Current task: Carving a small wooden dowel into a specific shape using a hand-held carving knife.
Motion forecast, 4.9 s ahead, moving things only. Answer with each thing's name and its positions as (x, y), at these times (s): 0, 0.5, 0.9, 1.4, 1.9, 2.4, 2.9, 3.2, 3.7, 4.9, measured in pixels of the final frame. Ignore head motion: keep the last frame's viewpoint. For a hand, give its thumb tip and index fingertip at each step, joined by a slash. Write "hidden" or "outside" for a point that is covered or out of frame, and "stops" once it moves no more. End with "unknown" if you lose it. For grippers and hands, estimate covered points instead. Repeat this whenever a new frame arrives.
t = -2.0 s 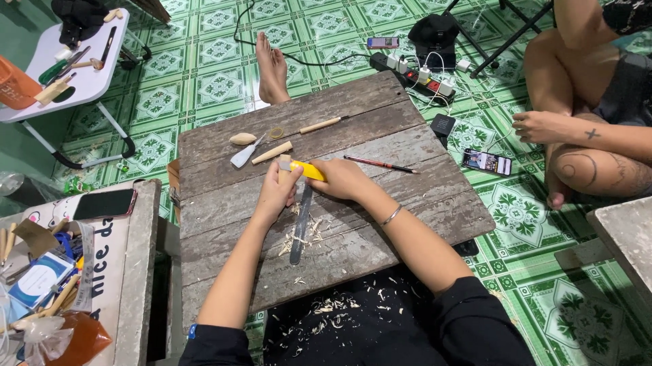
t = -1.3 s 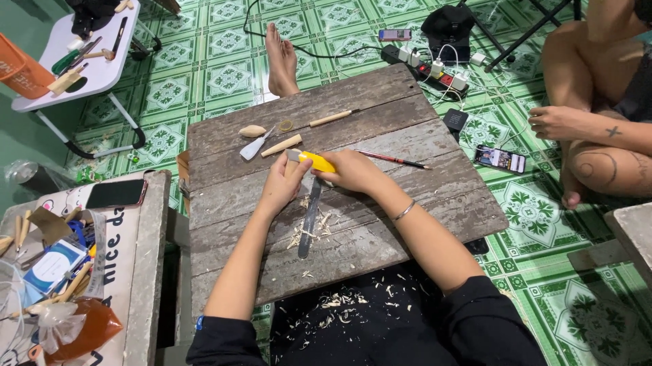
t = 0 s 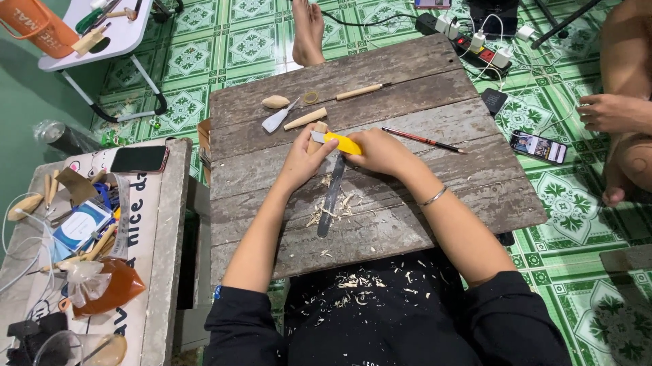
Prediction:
right hand: (351, 159)/(349, 150) (352, 159)/(350, 148) (352, 155)/(354, 146) (356, 156)/(352, 144) (356, 155)/(354, 145) (351, 153)/(354, 147) (353, 154)/(356, 148) (357, 157)/(360, 150) (356, 156)/(359, 151) (356, 160)/(362, 157)

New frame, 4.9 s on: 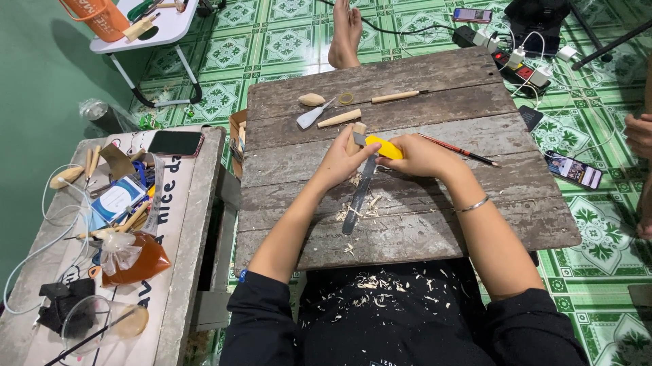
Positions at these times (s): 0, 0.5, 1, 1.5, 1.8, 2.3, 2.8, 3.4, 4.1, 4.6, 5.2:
yellow utility knife: (384, 147) (384, 147) (396, 117) (384, 148) (381, 139) (382, 144) (384, 147) (383, 143) outside outside (586, 232)
short thick wooden dowel: (357, 137) (357, 138) (355, 138) (353, 135) (348, 131) (351, 133) (354, 136) (349, 134) (299, 144) (303, 158) (321, 154)
left hand: (381, 145)/(368, 141) (382, 145)/(366, 145) (378, 145)/(363, 132) (376, 149)/(367, 129) (372, 133)/(363, 118) (376, 147)/(366, 110) (376, 150)/(368, 111) (373, 141)/(356, 114) (316, 145)/(306, 131) (315, 160)/(311, 147) (334, 155)/(331, 143)
right hand: (387, 164)/(392, 162) (384, 163)/(391, 160) (381, 136)/(388, 124) (382, 160)/(380, 152) (376, 149)/(376, 135) (381, 158)/(379, 145) (383, 161)/(380, 148) (380, 160)/(382, 154) outside outside (580, 240)/(576, 226)

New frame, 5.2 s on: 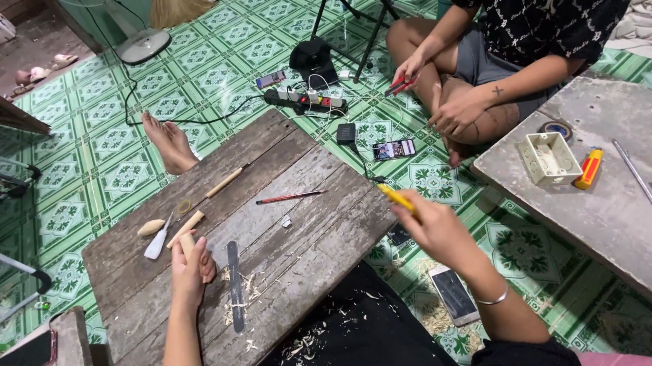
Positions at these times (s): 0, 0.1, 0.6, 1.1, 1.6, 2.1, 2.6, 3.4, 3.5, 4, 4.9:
yellow utility knife: (398, 199) (383, 206) (347, 249) (330, 285) (321, 305) (314, 306) (309, 307) (276, 288) (266, 284) (213, 207) (224, 217)
short thick wooden dowel: (188, 246) (190, 240) (195, 227) (195, 223) (203, 235) (200, 227) (198, 218) (211, 211) (206, 214) (203, 211) (197, 212)
left hand: (202, 240)/(195, 229) (203, 236)/(197, 224) (207, 223)/(202, 213) (208, 219)/(203, 208) (192, 217)/(203, 208) (182, 213)/(191, 199) (189, 215)/(193, 207) (213, 223)/(208, 201) (213, 223)/(210, 203) (226, 226)/(204, 197) (231, 222)/(209, 195)
right hand: (398, 207)/(392, 197) (386, 216)/(379, 205) (351, 257)/(348, 250) (333, 295)/(333, 288) (326, 313)/(329, 308) (318, 314)/(319, 308) (315, 316)/(315, 308) (281, 300)/(278, 290) (271, 295)/(269, 277) (217, 207)/(229, 206) (229, 201)/(250, 205)

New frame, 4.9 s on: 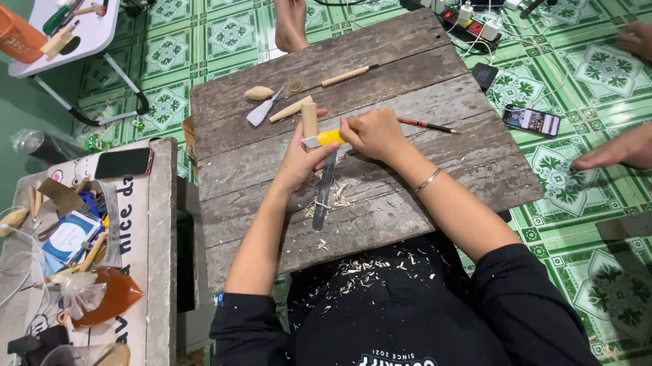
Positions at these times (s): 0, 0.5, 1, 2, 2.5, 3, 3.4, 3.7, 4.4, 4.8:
yellow utility knife: (329, 137) (334, 131) (340, 129) (343, 132) (351, 122) (365, 146) (367, 141) (364, 154) (357, 122) (356, 128)
short thick wooden dowel: (310, 122) (313, 118) (318, 118) (319, 119) (313, 108) (329, 131) (332, 126) (329, 139) (324, 111) (323, 112)
left hand: (341, 145)/(326, 109) (344, 137)/(329, 117) (354, 132)/(333, 124) (350, 136)/(333, 123) (337, 119)/(330, 113) (353, 142)/(343, 143) (354, 139)/(345, 138) (351, 150)/(342, 152) (347, 122)/(343, 121) (349, 127)/(339, 109)
right hand: (342, 122)/(358, 135) (350, 112)/(366, 133) (356, 110)/(371, 132) (357, 110)/(375, 131) (351, 99)/(365, 111) (386, 92)/(395, 87) (468, 122)/(474, 104) (446, 17)/outside (371, 146)/(358, 100) (361, 140)/(352, 120)

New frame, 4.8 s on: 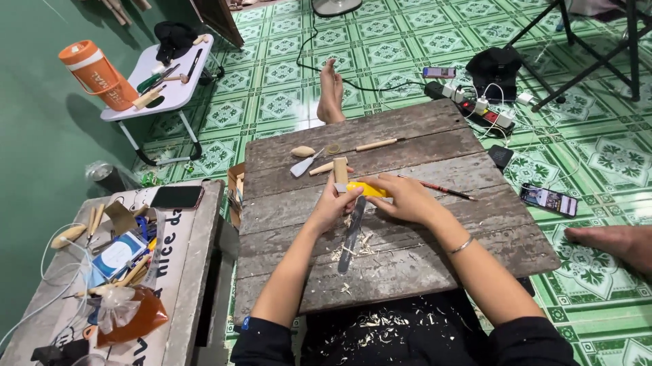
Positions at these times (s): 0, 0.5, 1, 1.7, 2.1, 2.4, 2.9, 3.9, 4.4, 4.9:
left hand: (361, 187)/(353, 172) (360, 190)/(349, 193) (358, 188)/(348, 192) (357, 177)/(351, 178) (361, 191)/(349, 169) (356, 189)/(342, 168) (355, 187)/(345, 169) (356, 185)/(347, 173) (357, 179)/(346, 192) (351, 177)/(344, 192)

